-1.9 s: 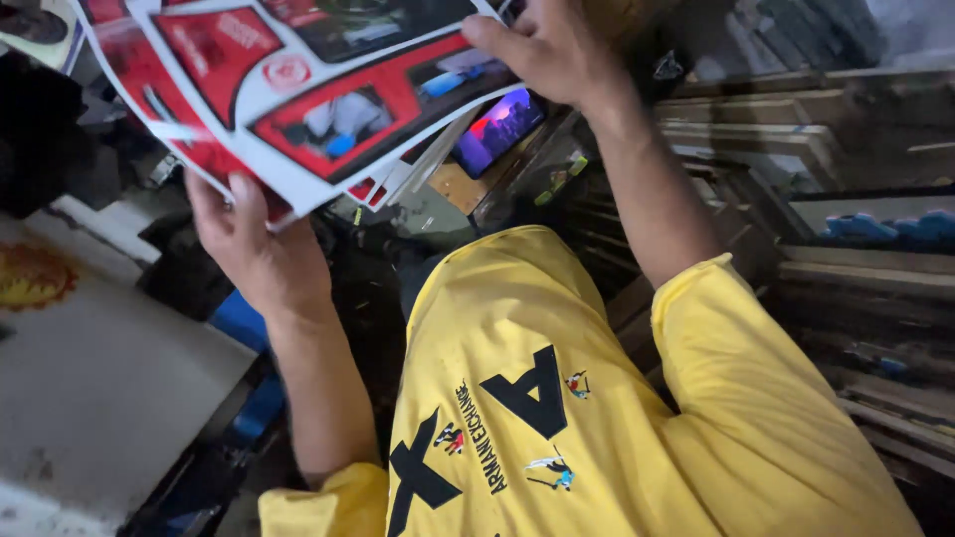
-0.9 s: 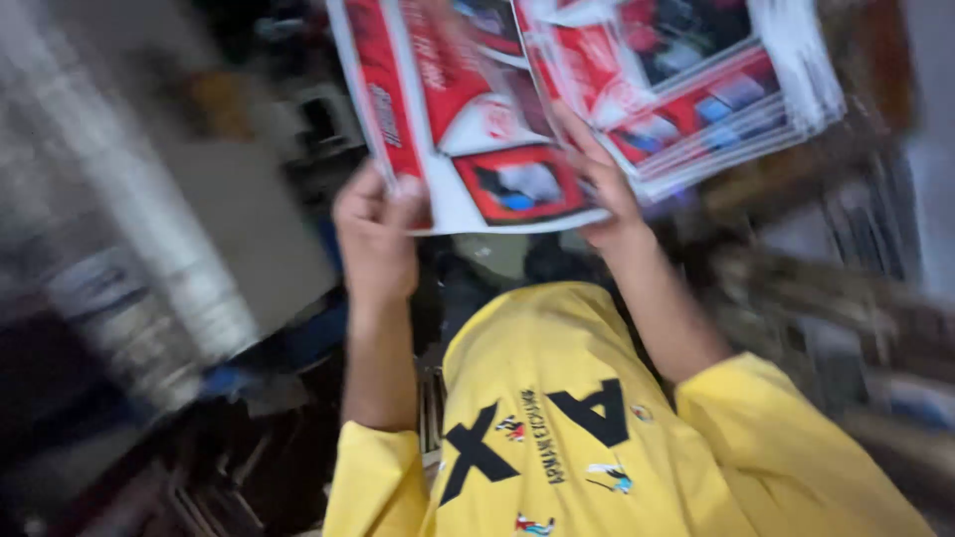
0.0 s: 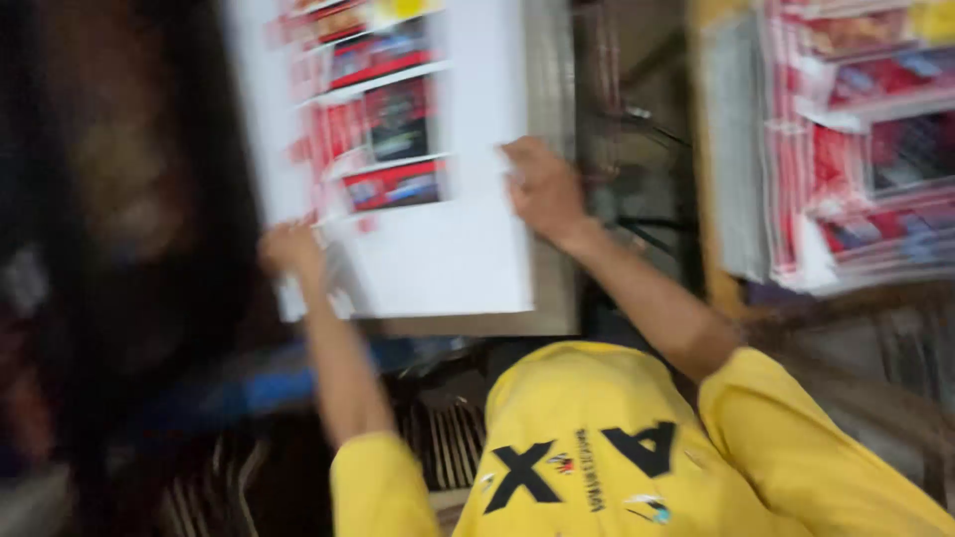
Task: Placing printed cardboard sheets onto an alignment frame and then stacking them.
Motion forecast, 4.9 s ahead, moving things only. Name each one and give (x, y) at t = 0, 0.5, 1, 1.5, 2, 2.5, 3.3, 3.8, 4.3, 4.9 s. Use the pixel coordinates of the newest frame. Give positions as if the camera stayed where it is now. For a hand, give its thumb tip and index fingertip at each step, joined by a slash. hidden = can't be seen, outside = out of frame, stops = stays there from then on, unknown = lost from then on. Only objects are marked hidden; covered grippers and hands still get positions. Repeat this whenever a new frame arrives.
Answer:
red car-print sheet: (873, 104) (873, 104) (904, 70) (773, 64) (465, 99) (378, 77) (378, 77) (378, 77) (378, 77) hidden
red car-print sheet: hidden hidden hidden (836, 146) (836, 146) (836, 146) (836, 146) (802, 33) outside (391, 38)
left hand: (310, 211)/(301, 218) (537, 256)/(537, 245) (641, 204)/(652, 199) (514, 130)/(519, 118) (409, 200)/(415, 210) (310, 204)/(310, 209) (622, 235)/(620, 230) (683, 151)/(674, 115) (459, 145)/(472, 157) (357, 156)/(348, 167)
right hand: (511, 171)/(506, 142) (627, 210)/(664, 159) (634, 215)/(646, 193) (673, 216)/(661, 183) (544, 179)/(544, 146) (524, 187)/(518, 162) (631, 201)/(633, 187) (738, 161)/(778, 129) (640, 147)/(653, 100) (520, 141)/(508, 112)

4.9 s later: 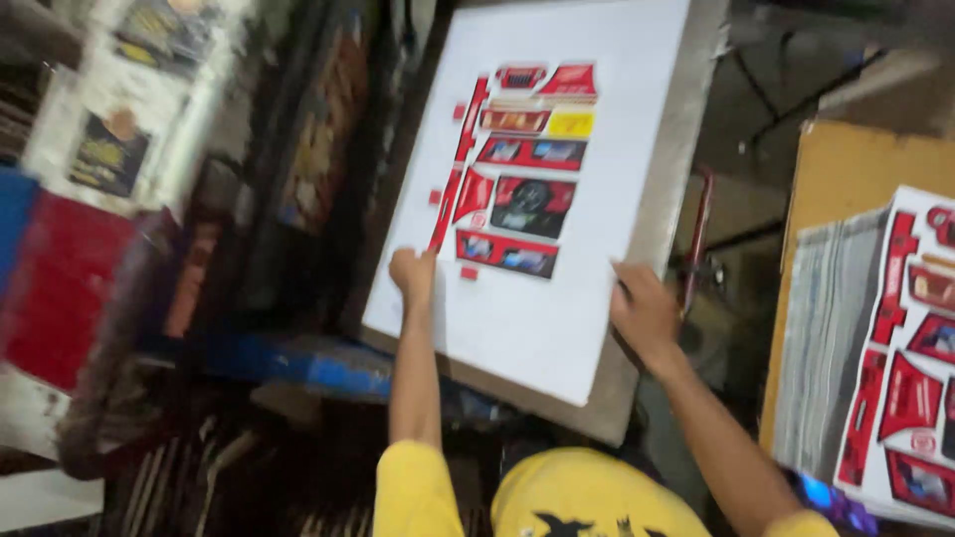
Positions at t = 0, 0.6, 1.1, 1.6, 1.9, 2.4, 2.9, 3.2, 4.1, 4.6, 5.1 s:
red car-print sheet: (515, 172) hidden hidden (489, 291) (489, 291) hidden hidden hidden hidden hidden hidden
red car-print sheet: (913, 358) (913, 358) (934, 346) (915, 402) (654, 241) (549, 221) hidden hidden hidden (779, 165) hidden
red car-print sheet: hidden hidden hidden outside outside outside outside outside (896, 387) (612, 218) (416, 290)
left hand: (431, 251)/(417, 257) (825, 522)/(813, 507) (944, 419)/(920, 412) (844, 438)/(832, 405) (542, 323)/(550, 329) (449, 279)/(440, 298) (546, 453)/(544, 441) (713, 482)/(708, 468) (737, 455)/(729, 437) (494, 260)/(492, 266) (397, 406)/(397, 401)
right hand: (626, 295)/(622, 268) (828, 444)/(834, 408) (898, 380)/(887, 364) (950, 496)/(926, 463) (709, 355)/(721, 312) (616, 324)/(624, 295) (710, 418)/(754, 385) (734, 424)/(748, 395) (834, 440)/(817, 396) (638, 314)/(657, 279) (696, 409)/(702, 380)

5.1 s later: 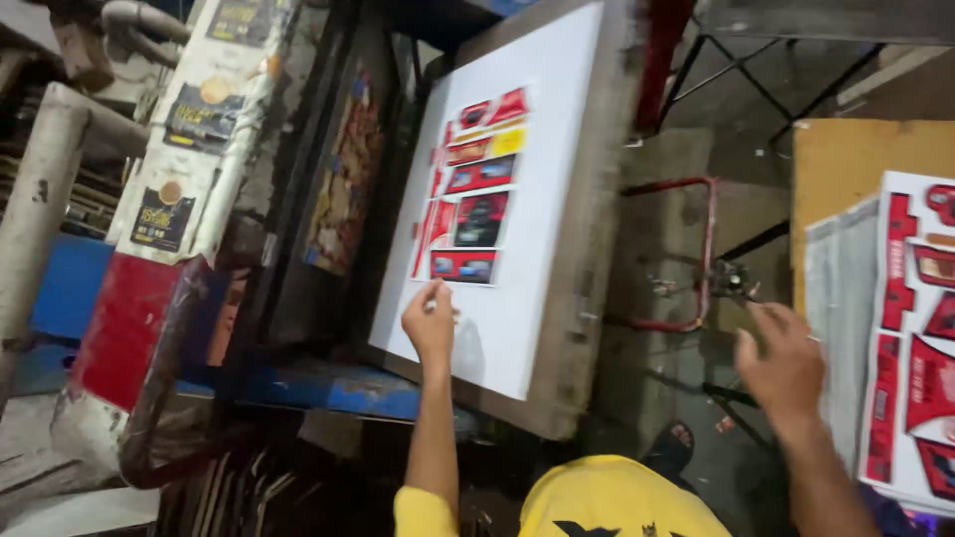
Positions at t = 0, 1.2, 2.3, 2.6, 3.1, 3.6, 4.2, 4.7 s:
red car-print sheet: (918, 336) outside (614, 139) (614, 139) (614, 139) (614, 139) (614, 139) hidden
red car-print sheet: hidden outside outside outside outside outside (672, 217) (562, 175)
left hand: (446, 286)/(447, 285) (937, 365)/(946, 311) (452, 230)/(446, 222) (662, 354)/(661, 362) (837, 427)/(833, 420) outside (534, 293)/(531, 308) (470, 265)/(463, 276)
right hand: (741, 335)/(753, 305) outside (687, 291)/(695, 266) (870, 366)/(923, 347) (852, 389)/(873, 361) outside (724, 323)/(722, 286) (661, 302)/(661, 275)

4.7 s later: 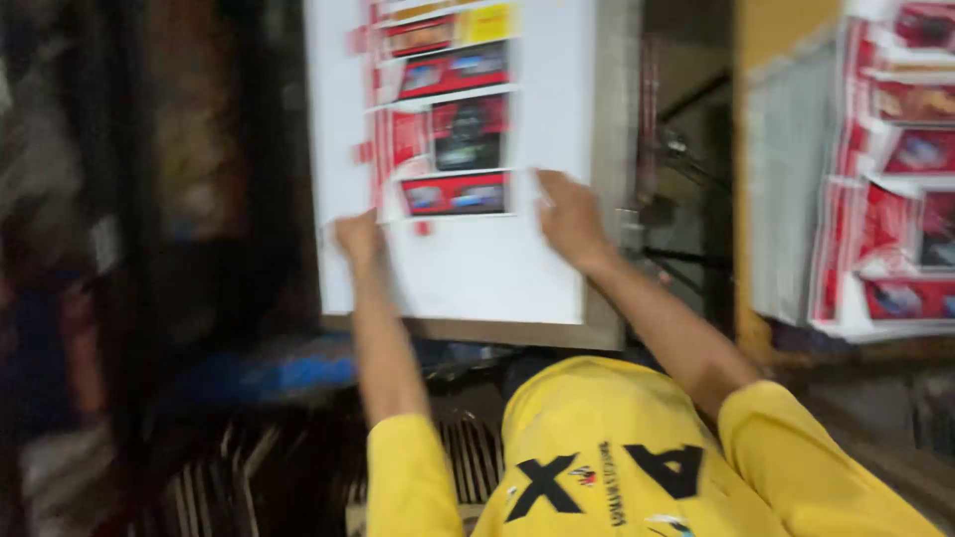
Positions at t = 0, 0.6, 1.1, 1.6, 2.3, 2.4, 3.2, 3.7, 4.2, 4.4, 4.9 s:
red car-print sheet: (895, 172) (895, 172) (927, 130) (833, 86) (501, 57) (483, 63) hidden hidden hidden (443, 119) hidden
red car-print sheet: hidden hidden hidden (894, 197) (894, 197) (894, 197) (894, 197) (894, 197) (818, 189) (674, 142) (551, 114)
left hand: (371, 208)/(365, 220) (658, 282)/(658, 272) (753, 230)/(746, 228) (753, 209)/(750, 146) (417, 145)/(415, 158) (412, 160)/(407, 184) (677, 348)/(709, 365) (669, 313)/(665, 313) (751, 286)/(749, 246) (537, 240)/(541, 254) (465, 200)/(462, 214)
right hand: (542, 202)/(534, 172) (744, 246)/(776, 193) (773, 229)/(805, 181) (771, 230)/(758, 202) (560, 158)/(570, 122) (551, 167)/(554, 132) (584, 385)/(623, 315) (704, 255)/(720, 226) (846, 265)/(844, 234) (733, 266)/(757, 222) (612, 200)/(606, 180)

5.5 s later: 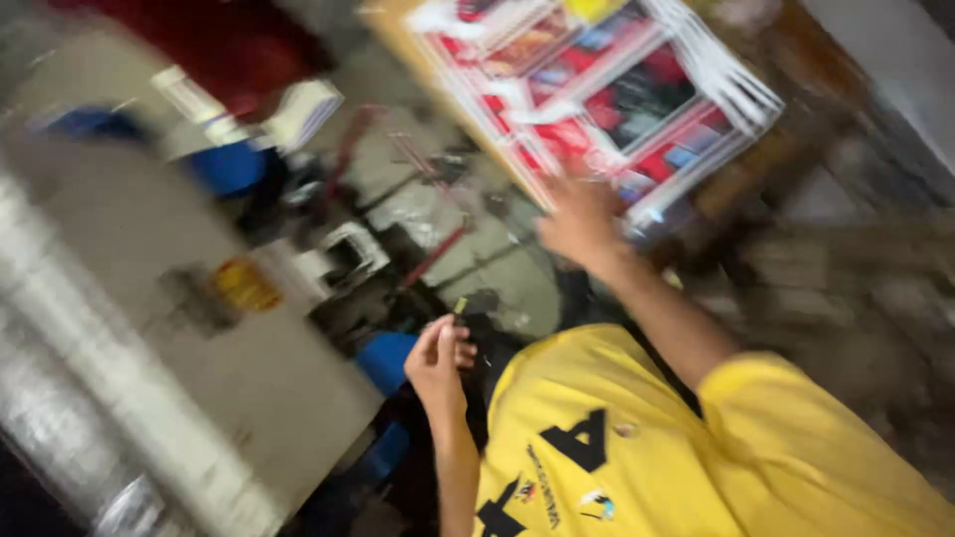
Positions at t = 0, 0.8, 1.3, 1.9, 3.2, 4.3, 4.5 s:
red car-print sheet: (582, 67) outside (426, 38) (377, 136) hidden hidden hidden
red car-print sheet: hidden hidden (793, 13) (793, 13) (629, 22) (379, 164) (303, 211)
left hand: (443, 329)/(444, 318) (561, 132)/(538, 98) (371, 224)/(387, 242) (362, 265)/(361, 275) (600, 118)/(584, 96) (380, 267)/(388, 282) (312, 345)/(306, 335)
right hand: (540, 226)/(542, 177) (672, 108)/(692, 57) (552, 141)/(533, 108) (491, 198)/(472, 173) (658, 95)/(674, 38) (466, 201)/(450, 173) (456, 222)/(437, 204)

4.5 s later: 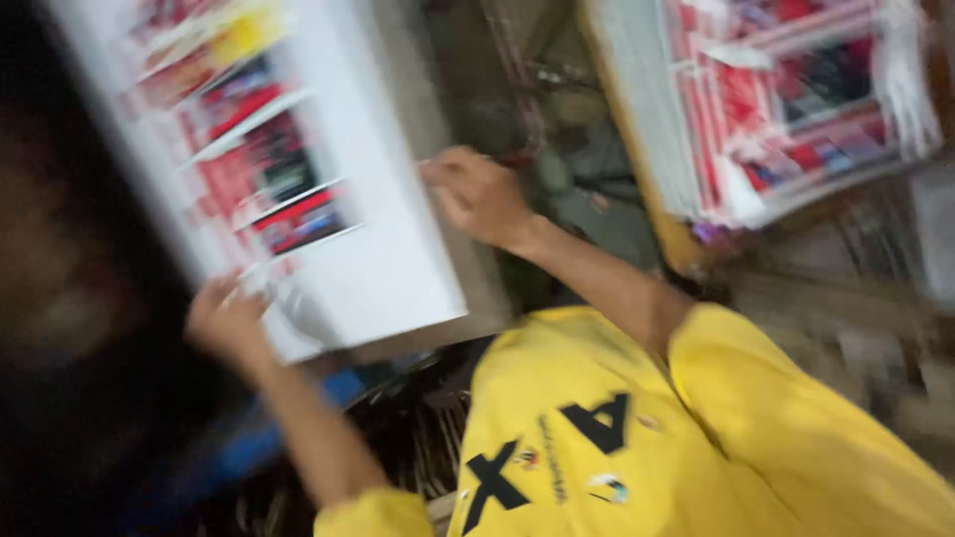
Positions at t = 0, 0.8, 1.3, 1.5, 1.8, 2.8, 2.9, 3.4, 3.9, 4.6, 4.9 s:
red car-print sheet: (791, 60) (791, 60) outside (606, 16) (435, 92) hidden hidden hidden hidden hidden hidden
red car-print sheet: hidden hidden hidden (835, 45) (835, 45) (835, 45) (835, 45) (772, 6) (670, 4) (339, 101) (302, 66)
left hand: (244, 291)/(238, 278) (622, 214)/(617, 207) (681, 93)/(647, 45) (597, 148)/(571, 101) (383, 241)/(393, 251) (376, 285)/(383, 278) (487, 248)/(492, 245) (592, 169)/(594, 166) (559, 135)/(535, 87) (315, 195)/(316, 202) (275, 231)/(273, 230)
right hand: (445, 191)/(428, 165) (612, 160)/(611, 120) (749, 104)/(772, 65) (674, 126)/(657, 102) (552, 171)/(542, 125) (579, 153)/(603, 100) (586, 163)/(604, 107) (583, 163)/(583, 120) (658, 120)/(645, 102) (434, 141)/(433, 92) (470, 134)/(454, 101)

